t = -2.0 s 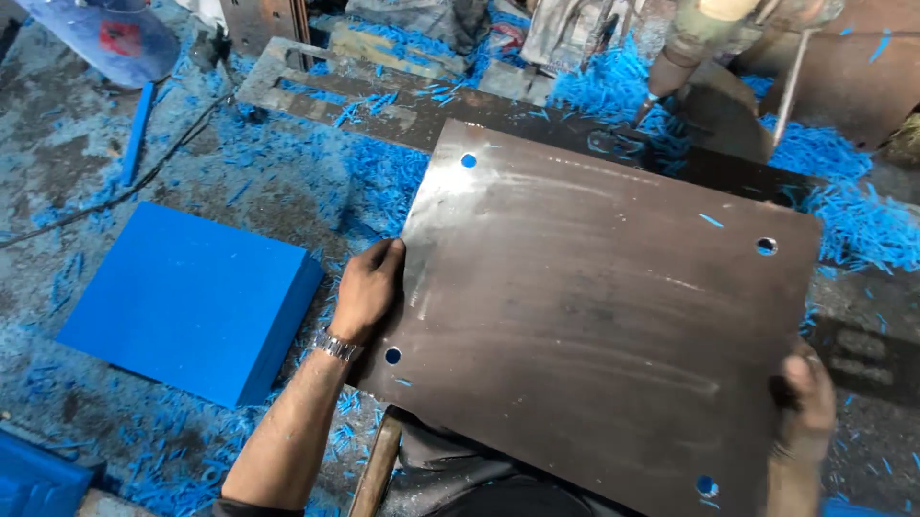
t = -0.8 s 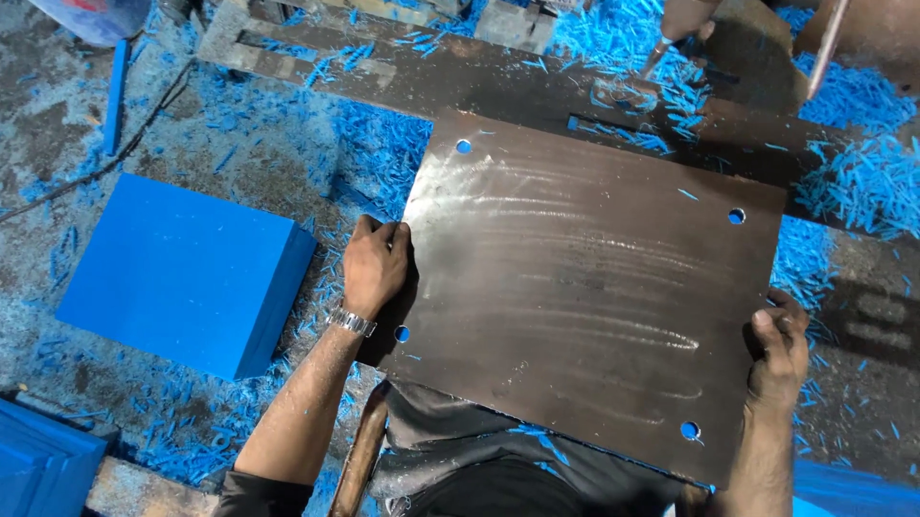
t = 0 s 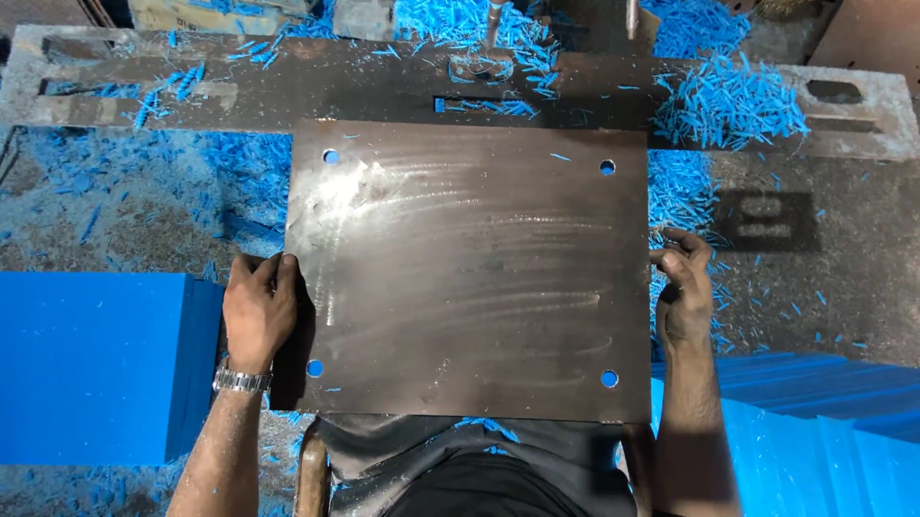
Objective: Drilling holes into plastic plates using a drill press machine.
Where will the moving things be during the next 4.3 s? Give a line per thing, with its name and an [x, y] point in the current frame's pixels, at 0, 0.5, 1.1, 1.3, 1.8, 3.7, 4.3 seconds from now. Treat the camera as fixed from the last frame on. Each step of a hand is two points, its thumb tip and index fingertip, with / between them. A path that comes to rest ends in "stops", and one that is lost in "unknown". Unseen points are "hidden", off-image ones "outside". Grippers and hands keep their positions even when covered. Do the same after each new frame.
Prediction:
brown four-hole template plate with blue plastic sheets beneath: [464, 269] [450, 283] [406, 296] [402, 275] [409, 219] [420, 224] [419, 227]
drill press feed lever with black knob: [632, 19] [632, 19] [632, 19] [632, 19] [632, 19] outside outside
left hand: [289, 260]/[286, 262] [275, 258]/[264, 253] [222, 312]/[227, 333] [220, 307]/[234, 331] [236, 254]/[242, 277] [490, 107]/[430, 62] [489, 108]/[429, 59]
right hand: [663, 255]/[649, 250] [768, 299]/[775, 296] [593, 342]/[597, 347] [591, 303]/[601, 308] [599, 225]/[603, 235] [780, 19]/[777, 9] [704, 68]/[720, 71]

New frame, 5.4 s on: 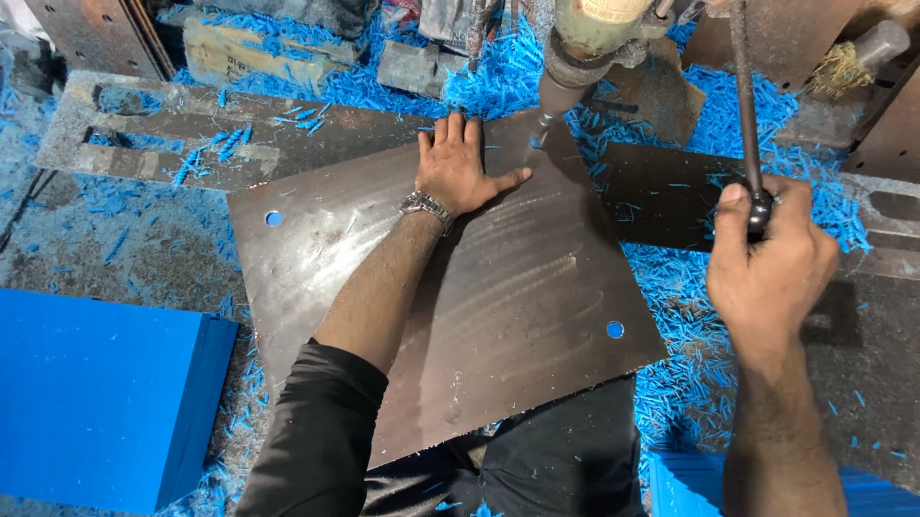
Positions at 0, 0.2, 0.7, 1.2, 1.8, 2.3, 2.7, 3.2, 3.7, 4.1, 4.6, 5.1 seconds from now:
drill press feed lever with black knob: [747, 115] [744, 112] [732, 113] [729, 121] [718, 117] [712, 117] [709, 117] [702, 112] [698, 107] [691, 114] [693, 106] [692, 102]
right hand: [738, 189]/[757, 187] [736, 192]/[751, 189] [720, 191]/[729, 197] [706, 194]/[722, 196] [692, 192]/[707, 197] [687, 188]/[698, 192] [677, 186]/[690, 188] [669, 184]/[682, 187] [657, 182]/[669, 181] [654, 179]/[667, 181] [650, 171]/[664, 172] [647, 167]/[662, 167]

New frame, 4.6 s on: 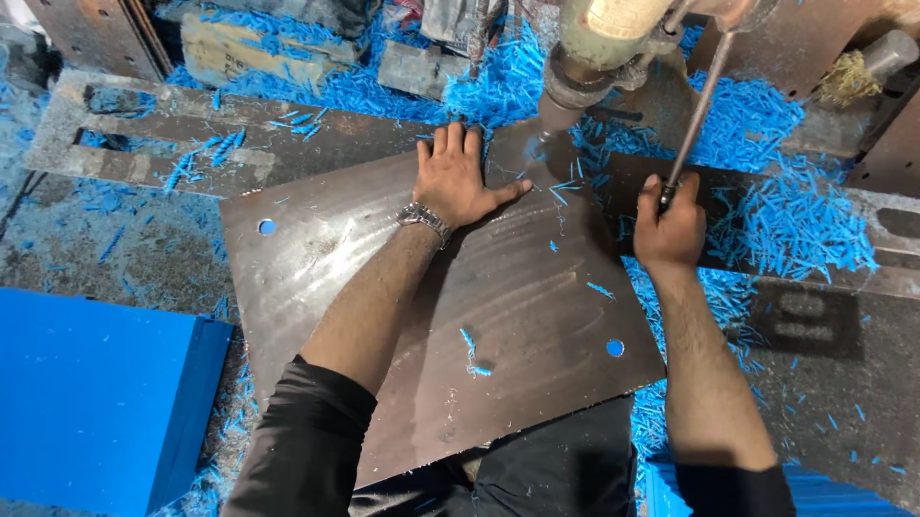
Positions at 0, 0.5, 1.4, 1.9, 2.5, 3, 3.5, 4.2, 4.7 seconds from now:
drill press feed lever with black knob: [697, 115] [697, 110] [688, 98] [684, 92] [685, 88] [686, 82] [682, 80] [683, 67] [681, 68]
right hand: [652, 182]/[666, 183] [649, 178]/[664, 178] [641, 152]/[670, 146] [639, 142]/[666, 142] [638, 130]/[664, 131] [641, 118]/[666, 122] [638, 109]/[670, 109] [641, 93]/[676, 79] [646, 89]/[688, 72]

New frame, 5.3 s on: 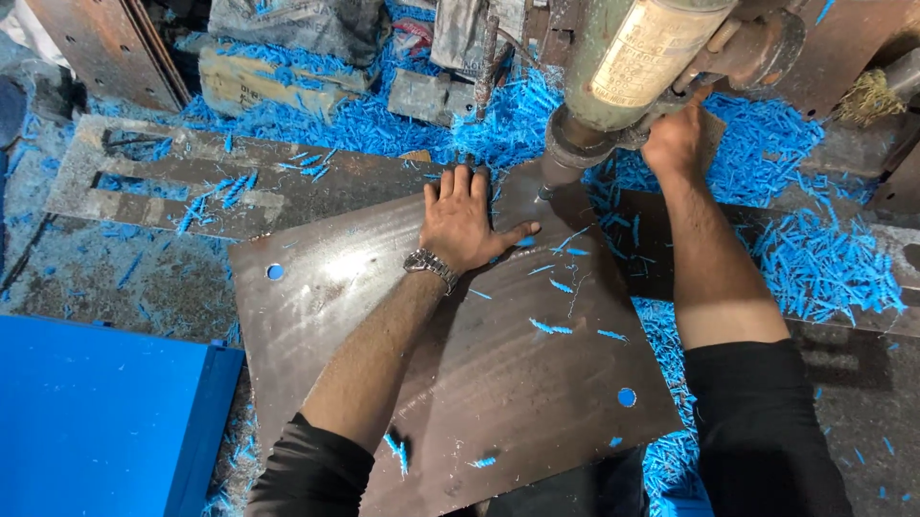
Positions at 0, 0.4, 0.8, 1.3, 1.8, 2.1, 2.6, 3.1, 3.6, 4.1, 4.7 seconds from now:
brown four-hole template plate with blue plastic sheets beneath: [451, 346] [453, 346] [452, 347] [449, 344] [450, 346] [451, 348] [449, 354] [442, 371] [445, 421] [455, 411] [465, 414]
drill press feed lever with black knob: [701, 86] [701, 89] [707, 70] [708, 64] [718, 58] [736, 57] [733, 180] stops
left hand: [532, 230]/[475, 171] [537, 227]/[478, 170] [535, 227]/[477, 169] [532, 228]/[478, 171] [528, 228]/[476, 173] [529, 232]/[477, 177] [533, 233]/[474, 175] [537, 258]/[479, 199] [549, 323]/[506, 259] outside/[742, 454] outside
right hand: [672, 106]/[695, 85] [675, 102]/[671, 79] [700, 74]/[684, 61] [716, 42]/[705, 20] [715, 8]/outside [715, 8]/outside [696, 267]/[708, 265] unknown

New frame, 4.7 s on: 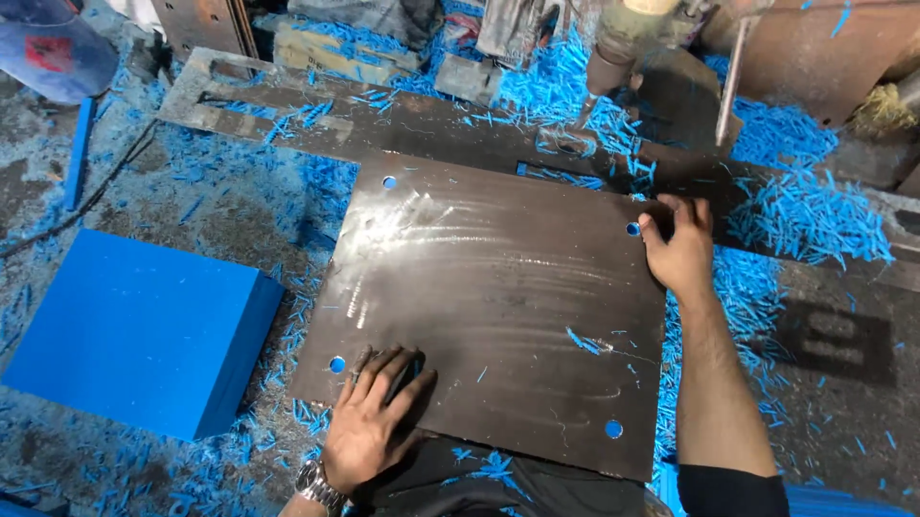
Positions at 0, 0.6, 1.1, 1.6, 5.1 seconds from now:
brown four-hole template plate with blue plastic sheets beneath: [492, 304] [442, 284] [465, 308] [488, 288] [505, 287]
drill press feed lever with black knob: [732, 79] [732, 79] [732, 79] [732, 79] [776, 18]
left hand: [424, 429]/[427, 365] [314, 329]/[286, 281] [343, 289]/[326, 266] [369, 244]/[362, 220] [585, 172]/[536, 112]
right hand: [645, 223]/[662, 200] [608, 316]/[646, 313] [605, 468]/[648, 446] [606, 464]/[645, 450] outside

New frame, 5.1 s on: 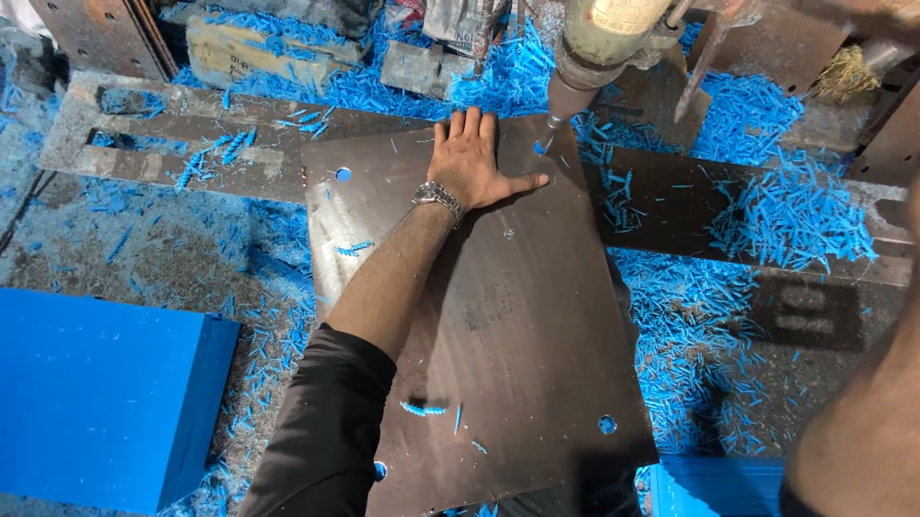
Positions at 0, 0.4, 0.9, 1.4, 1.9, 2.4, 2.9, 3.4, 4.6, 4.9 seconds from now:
drill press feed lever with black knob: [740, 22] [796, 104] [762, 113] [757, 116] [759, 119] [747, 122] [738, 115] [734, 114] [713, 111] [711, 108]
right hand: [915, 134]/[892, 137] [823, 181]/[823, 174] [777, 199]/[790, 194] [754, 198]/[768, 194] [745, 207]/[756, 199] [730, 208]/[746, 202] [716, 206]/[726, 205] [710, 209]/[723, 204] [680, 201]/[696, 200] [673, 196]/[690, 196]

